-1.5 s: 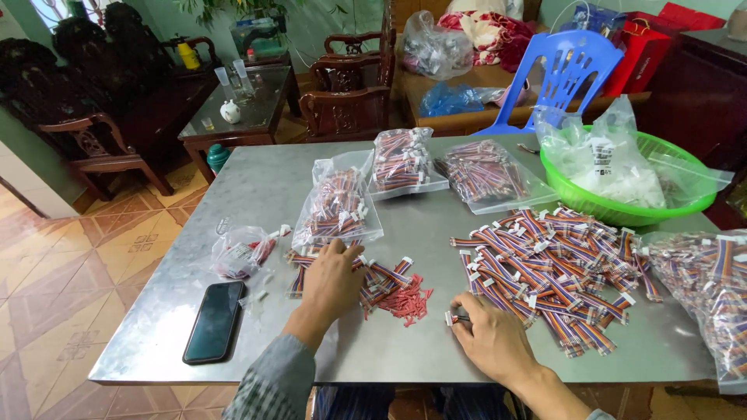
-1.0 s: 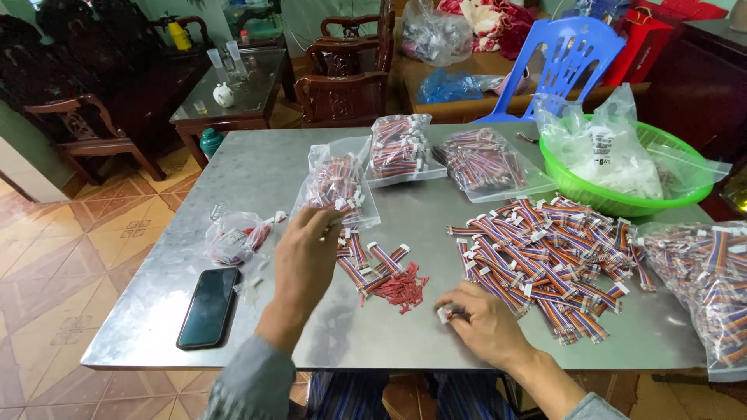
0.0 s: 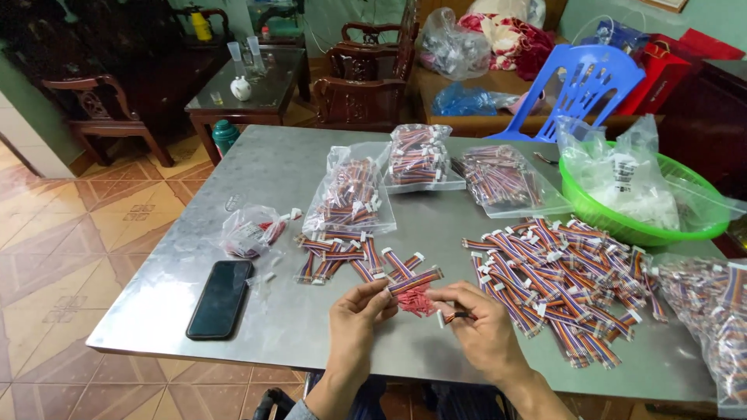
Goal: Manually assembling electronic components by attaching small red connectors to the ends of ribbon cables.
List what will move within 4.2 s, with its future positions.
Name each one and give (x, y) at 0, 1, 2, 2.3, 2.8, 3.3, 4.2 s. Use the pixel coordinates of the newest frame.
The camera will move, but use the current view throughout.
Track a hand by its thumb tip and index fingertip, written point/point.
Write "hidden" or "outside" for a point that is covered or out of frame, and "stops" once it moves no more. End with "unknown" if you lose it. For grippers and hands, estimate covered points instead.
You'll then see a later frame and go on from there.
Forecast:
small black tool with white connector tip: (451, 316) (444, 319) (449, 313) (492, 302) (443, 312) (440, 313) (442, 333)
striped ribbon cable: (414, 280) (428, 309) (434, 308) hidden hidden hidden hidden
striped ribbon cable: hidden hidden hidden hidden (360, 216) (381, 246) (429, 314)
left hand: (387, 293)/(387, 283) (417, 309)/(419, 301) (428, 310)/(432, 306) (358, 248)/(348, 235) (349, 223)/(356, 219) (367, 255)/(373, 255) (421, 311)/(426, 300)
right hand: (441, 307)/(426, 294) (436, 314)/(449, 329) (444, 322)/(450, 319) (485, 308)/(484, 293) (442, 316)/(431, 307) (446, 305)/(434, 295) (440, 321)/(432, 304)

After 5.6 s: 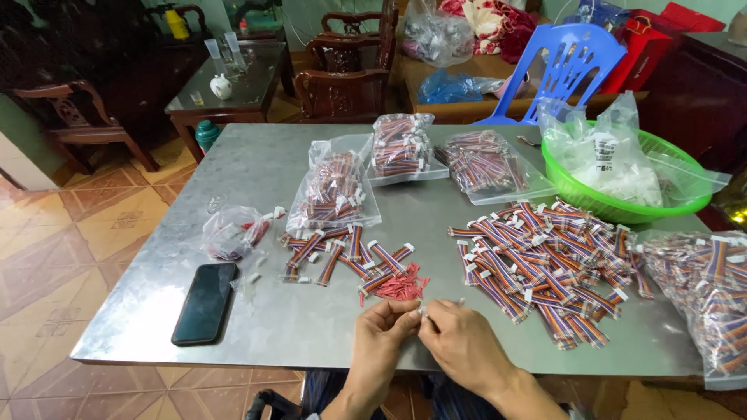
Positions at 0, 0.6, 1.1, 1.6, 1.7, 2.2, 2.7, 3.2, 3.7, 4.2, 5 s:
small black tool with white connector tip: hidden (439, 307) (412, 311) (461, 303) (461, 314) (430, 326) (444, 316) (451, 299) (456, 284) (428, 303) (442, 298)
striped ribbon cable: hidden hidden hidden (412, 285) (418, 289) (418, 307) (422, 308) (419, 307) (447, 282) hidden hidden
left hand: (420, 313)/(420, 306) (335, 245)/(334, 241) (365, 247)/(362, 241) (388, 294)/(388, 288) (391, 297)/(394, 287) (412, 306)/(415, 297) (415, 307)/(417, 299) (418, 310)/(417, 303) (372, 295)/(389, 272) (333, 270)/(338, 261) (349, 277)/(350, 264)
right hand: (427, 320)/(436, 331) (428, 316)/(426, 310) (416, 305)/(416, 306) (463, 306)/(443, 297) (456, 304)/(440, 302) (425, 317)/(415, 296) (430, 312)/(443, 326) (425, 315)/(435, 327) (457, 292)/(456, 287) (425, 309)/(414, 293) (438, 298)/(422, 288)

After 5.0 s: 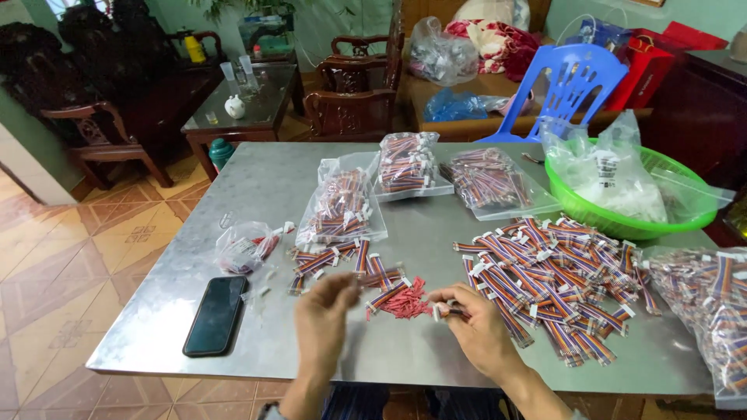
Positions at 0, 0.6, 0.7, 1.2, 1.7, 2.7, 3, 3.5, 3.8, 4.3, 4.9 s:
small black tool with white connector tip: (446, 310) (428, 337) (424, 343) (431, 337) (438, 332) (434, 311) (442, 305) (452, 313) (449, 320) (425, 336) (440, 324)
striped ribbon cable: (371, 279) (412, 318) (409, 317) (419, 319) (429, 317) hidden hidden hidden hidden hidden hidden
striped ribbon cable: hidden hidden hidden hidden hidden (372, 248) (387, 274) (395, 288) (403, 289) (416, 316) (416, 318)
left hand: (355, 289)/(357, 277) (410, 320)/(414, 309) (411, 322)/(417, 312) (415, 323)/(417, 313) (414, 323)/(414, 313) (368, 245)/(369, 247) (369, 294)/(366, 289) (370, 302)/(369, 293) (376, 304)/(376, 294) (404, 314)/(406, 305) (407, 316)/(409, 309)
right hand: (442, 310)/(426, 300) (427, 331)/(410, 307) (426, 335)/(405, 306) (428, 326)/(441, 340) (424, 345)/(429, 304) (438, 315)/(433, 311) (436, 307)/(434, 307) (436, 315)/(434, 287) (440, 314)/(426, 311) (423, 325)/(412, 306) (429, 324)/(434, 336)

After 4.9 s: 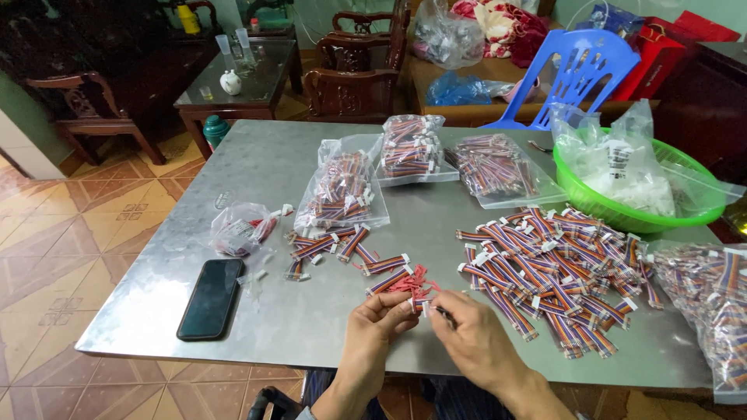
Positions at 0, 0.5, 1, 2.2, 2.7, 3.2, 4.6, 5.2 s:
small black tool with white connector tip: (444, 313) (468, 297) (490, 283) (458, 290) (446, 316) (429, 326) (483, 283) (441, 294)
striped ribbon cable: (353, 244) (353, 244) hidden (389, 286) (415, 285) (413, 305) (469, 273) hidden
left hand: (410, 304)/(412, 296) (415, 310)/(417, 303) (374, 240)/(364, 223) (368, 288)/(366, 277) (390, 296)/(392, 285) (409, 304)/(412, 296) (410, 281)/(411, 266) (391, 257)/(391, 245)
right hand: (432, 312)/(437, 324) (423, 316)/(430, 327) (476, 288)/(493, 260) (462, 293)/(445, 285) (435, 313)/(419, 297) (421, 316)/(411, 298) (468, 291)/(475, 271) (447, 297)/(443, 292)

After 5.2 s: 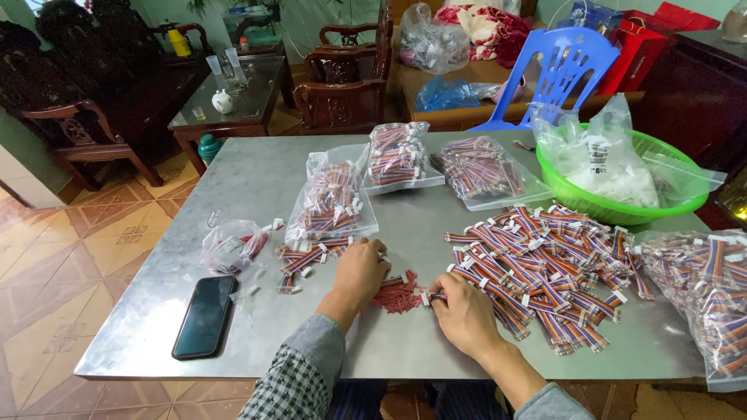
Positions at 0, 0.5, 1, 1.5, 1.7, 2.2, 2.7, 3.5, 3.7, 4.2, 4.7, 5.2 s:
small black tool with white connector tip: (433, 297) (438, 293) (451, 297) (413, 326) (408, 333) (411, 323) (414, 315) (424, 292) (426, 291) (432, 311) (411, 327) (422, 316)
striped ribbon cable: (383, 259) (389, 270) (397, 286) (398, 308) (392, 304) (405, 311) (408, 301) hidden hidden hidden hidden hidden
striped ribbon cable: (342, 259) (342, 259) (342, 259) (342, 259) (342, 259) (342, 259) (342, 259) (337, 249) (329, 262) (384, 292) (388, 308) (394, 310)
left hand: (383, 263)/(382, 251) (362, 226)/(380, 213) (375, 300)/(376, 287) (393, 307)/(397, 299) (394, 309)/(401, 300) (401, 311)/(402, 303) (393, 302)/(396, 298) (330, 276)/(331, 264) (323, 282)/(320, 274) (367, 296)/(368, 286) (390, 308)/(393, 299) (390, 308)/(392, 299)
right hand: (439, 300)/(435, 295) (444, 295)/(428, 287) (439, 298)/(427, 279) (409, 315)/(399, 296) (404, 321)/(389, 300) (412, 314)/(424, 327) (399, 329)/(407, 287) (436, 295)/(428, 292) (443, 296)/(428, 281) (421, 305)/(406, 291) (401, 317)/(393, 300) (409, 312)/(426, 328)

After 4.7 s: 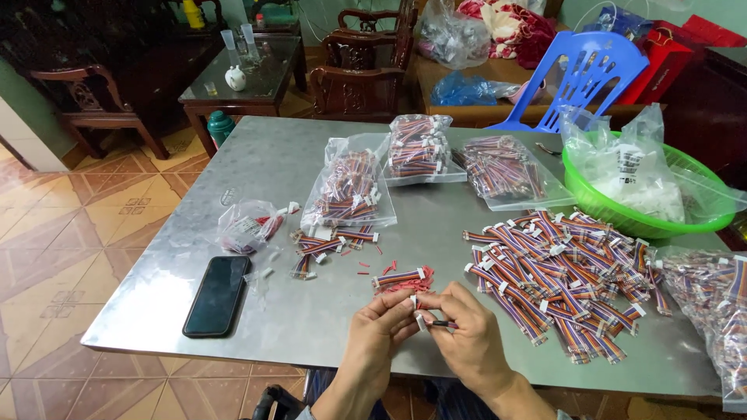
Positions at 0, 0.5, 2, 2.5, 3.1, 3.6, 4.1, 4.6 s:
small black tool with white connector tip: (433, 323) (443, 313) (450, 305) (447, 299) (444, 305) (447, 301) (437, 322) (423, 328)
striped ribbon cable: (398, 278) (398, 278) (410, 257) (390, 266) (366, 254) (393, 268) (417, 298) (411, 309)
left hand: (411, 302)/(413, 293) (410, 302)/(413, 293) (410, 260)/(413, 254) (376, 275)/(379, 269) (353, 280)/(350, 272) (368, 284)/(365, 271) (399, 299)/(402, 288) (407, 306)/(415, 297)
right hand: (423, 312)/(416, 294) (431, 308)/(446, 325) (449, 310)/(438, 298) (452, 294)/(440, 297) (447, 306)/(439, 305) (456, 303)/(436, 297) (426, 308)/(420, 284) (423, 319)/(406, 293)

